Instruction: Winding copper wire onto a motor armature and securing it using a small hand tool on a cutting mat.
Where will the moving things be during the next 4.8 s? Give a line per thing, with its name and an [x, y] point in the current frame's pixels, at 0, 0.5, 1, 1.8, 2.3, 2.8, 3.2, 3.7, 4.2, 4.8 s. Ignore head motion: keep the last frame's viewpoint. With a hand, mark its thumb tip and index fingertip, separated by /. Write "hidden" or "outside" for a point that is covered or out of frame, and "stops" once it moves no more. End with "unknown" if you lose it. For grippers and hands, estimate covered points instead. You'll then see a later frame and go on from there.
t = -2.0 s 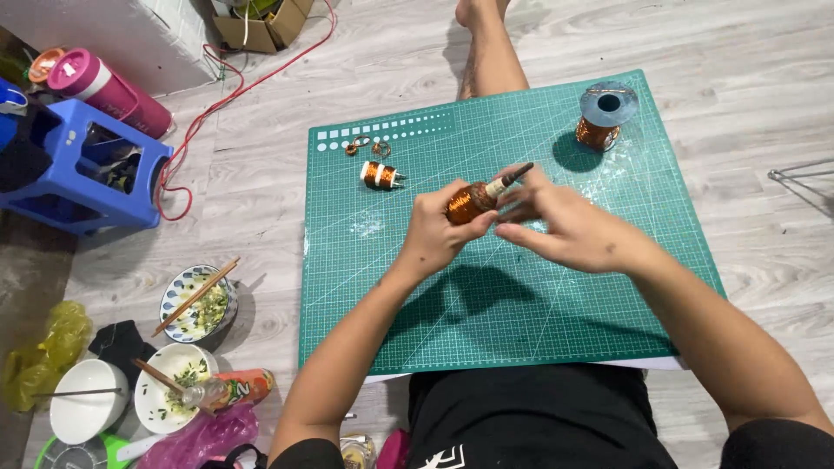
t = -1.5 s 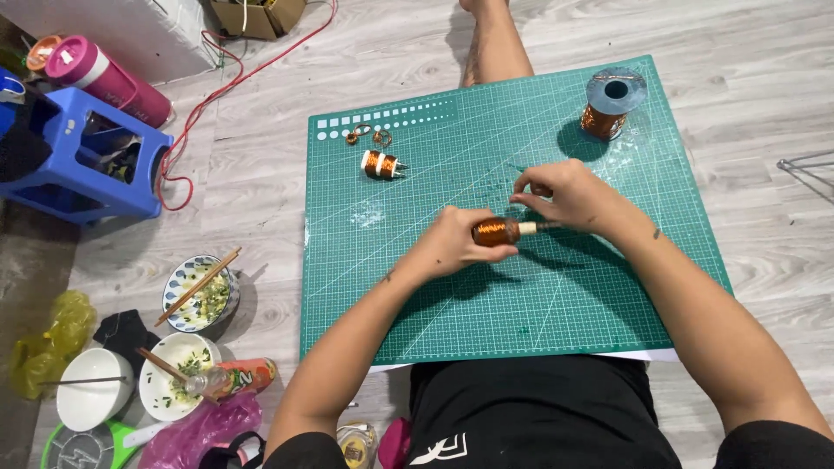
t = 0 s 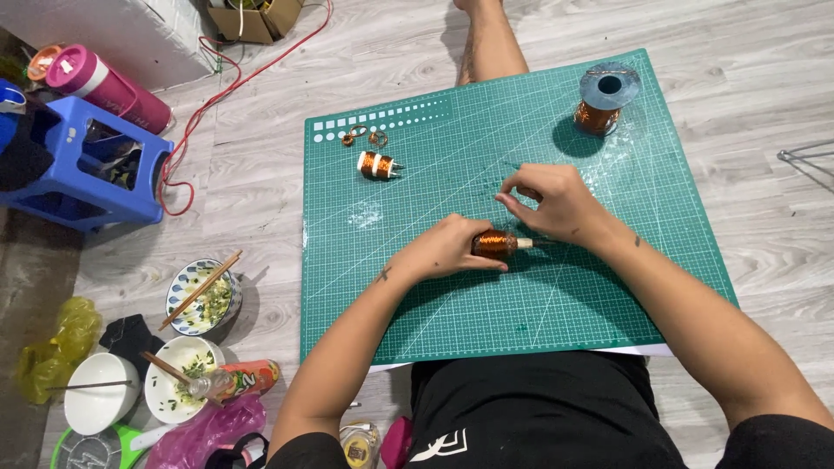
copper-wound motor armature: [491, 244] [452, 185] [454, 194] [467, 207] [464, 240] [458, 203] [459, 218] [468, 220] [460, 196] [464, 197]
left hand: [498, 264]/[491, 243] [474, 205]/[458, 200] [481, 208]/[464, 209] [487, 224]/[467, 222] [480, 264]/[472, 252] [472, 225]/[461, 212] [480, 243]/[466, 233] [486, 243]/[473, 229] [482, 205]/[467, 220] [483, 204]/[467, 221]
right hand: [504, 192]/[504, 192] [491, 211]/[482, 200] [494, 202]/[487, 202] [496, 225]/[498, 222] [494, 213]/[491, 212] [482, 223]/[484, 221] [486, 214]/[493, 215] [487, 218]/[490, 217] [490, 212]/[488, 212] [492, 213]/[488, 212]

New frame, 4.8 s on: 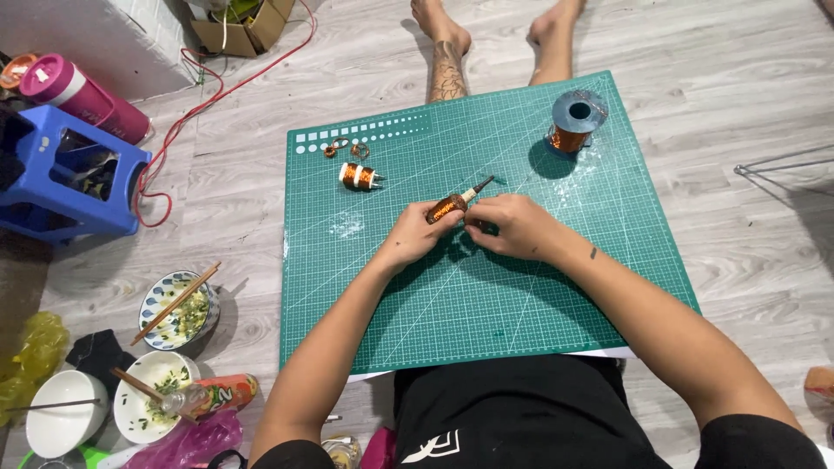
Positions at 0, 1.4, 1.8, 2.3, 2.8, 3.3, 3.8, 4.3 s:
copper-wound motor armature: [446, 208] [441, 204] [459, 222] [477, 242] [474, 242] [473, 242] [463, 213] [450, 202]
left hand: [464, 214]/[449, 232] [465, 208]/[449, 223] [477, 234]/[457, 218] [479, 263]/[467, 232] [473, 262]/[468, 227] [469, 258]/[471, 225] [480, 226]/[465, 206] [475, 214]/[461, 210]
right hand: [473, 223]/[468, 223] [469, 220]/[471, 220] [485, 217]/[476, 211] [483, 213]/[487, 209] [477, 225]/[481, 221] [479, 228]/[483, 225] [477, 217]/[483, 218] [479, 212]/[479, 210]

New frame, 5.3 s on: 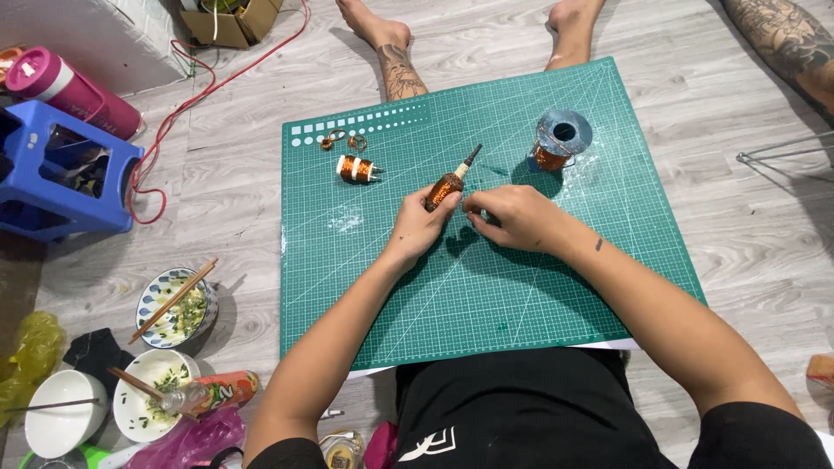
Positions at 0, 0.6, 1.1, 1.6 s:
copper-wound motor armature: [443, 193] [448, 203] [463, 232] [471, 230]
left hand: [465, 192]/[453, 211] [472, 209]/[462, 191] [480, 246]/[464, 216] [479, 246]/[465, 206]
right hand: [475, 216]/[474, 212] [479, 209]/[477, 206] [479, 204]/[485, 199] [478, 215]/[485, 208]

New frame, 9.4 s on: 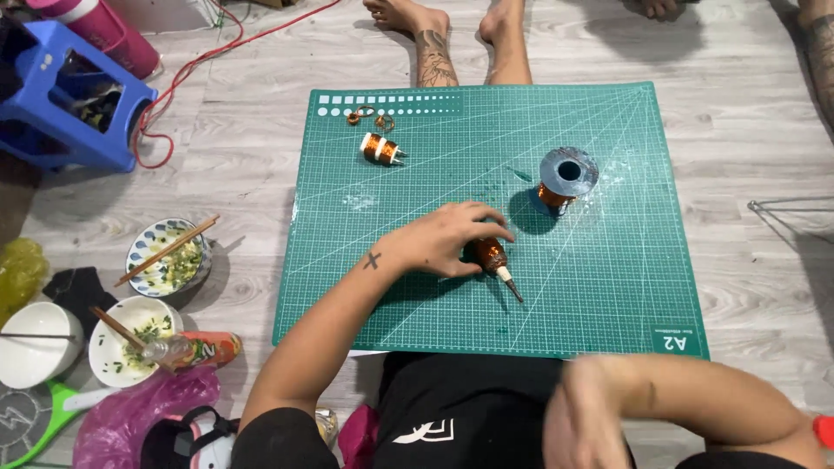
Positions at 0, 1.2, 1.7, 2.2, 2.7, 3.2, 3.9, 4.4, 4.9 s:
copper-wound motor armature: [487, 253] [484, 234] [470, 184] [475, 182] [473, 196] [481, 230] [478, 232] [477, 196] [467, 188]
left hand: [474, 271]/[509, 239] [482, 250]/[502, 227] [479, 195]/[488, 163] [476, 183]/[490, 160] [471, 181]/[496, 171] [477, 233]/[496, 213] [487, 246]/[478, 204] [486, 202]/[482, 178] [479, 179]/[488, 178]
right hand: [582, 447]/[565, 446] [690, 416]/[702, 392] outside [501, 207]/[500, 186] [507, 195]/[505, 195] [511, 207]/[518, 209] [506, 211]/[511, 207] [502, 209]/[502, 200] [491, 208]/[489, 192]

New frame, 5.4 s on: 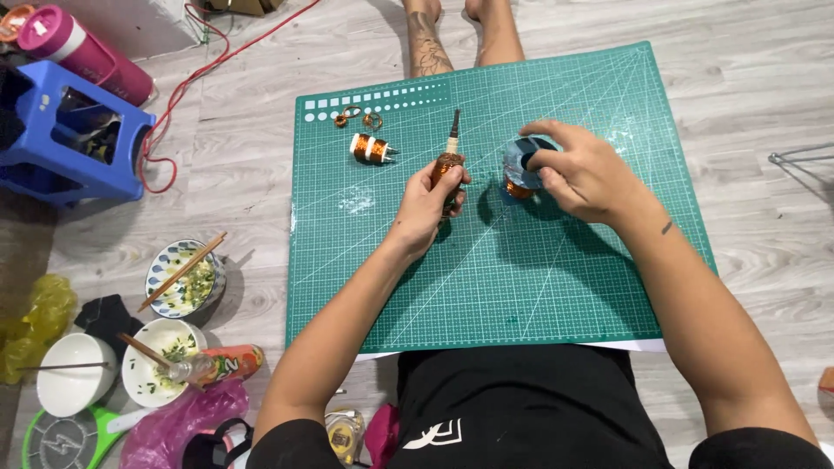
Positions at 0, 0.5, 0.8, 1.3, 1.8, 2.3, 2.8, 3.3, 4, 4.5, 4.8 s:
copper-wound motor armature: [446, 177] [437, 175] [414, 161] [395, 151] [389, 148] [393, 148] [450, 179] [462, 188] [477, 200] [479, 198] [461, 168]
large blue-gray spool of copper wire: [526, 169] [520, 175] [544, 161] [536, 155] [548, 153] [536, 141] stops
left hand: [456, 169]/[463, 160] [451, 169]/[456, 157] [430, 152]/[434, 151] [407, 143]/[410, 134] [401, 138]/[405, 129] [404, 139]/[409, 127] [462, 176]/[470, 157] [461, 175]/[478, 165] [473, 212]/[489, 177] [484, 225]/[481, 173] [472, 191]/[455, 147]
right hand: [546, 169]/[538, 172] [528, 165]/[537, 174] [543, 143]/[558, 161] [539, 137]/[557, 167] [538, 137]/[561, 162] [542, 132]/[555, 142] [484, 196]/[479, 171] [491, 179]/[489, 182] [511, 165]/[513, 167] [505, 169]/[493, 167] [473, 202]/[460, 211]

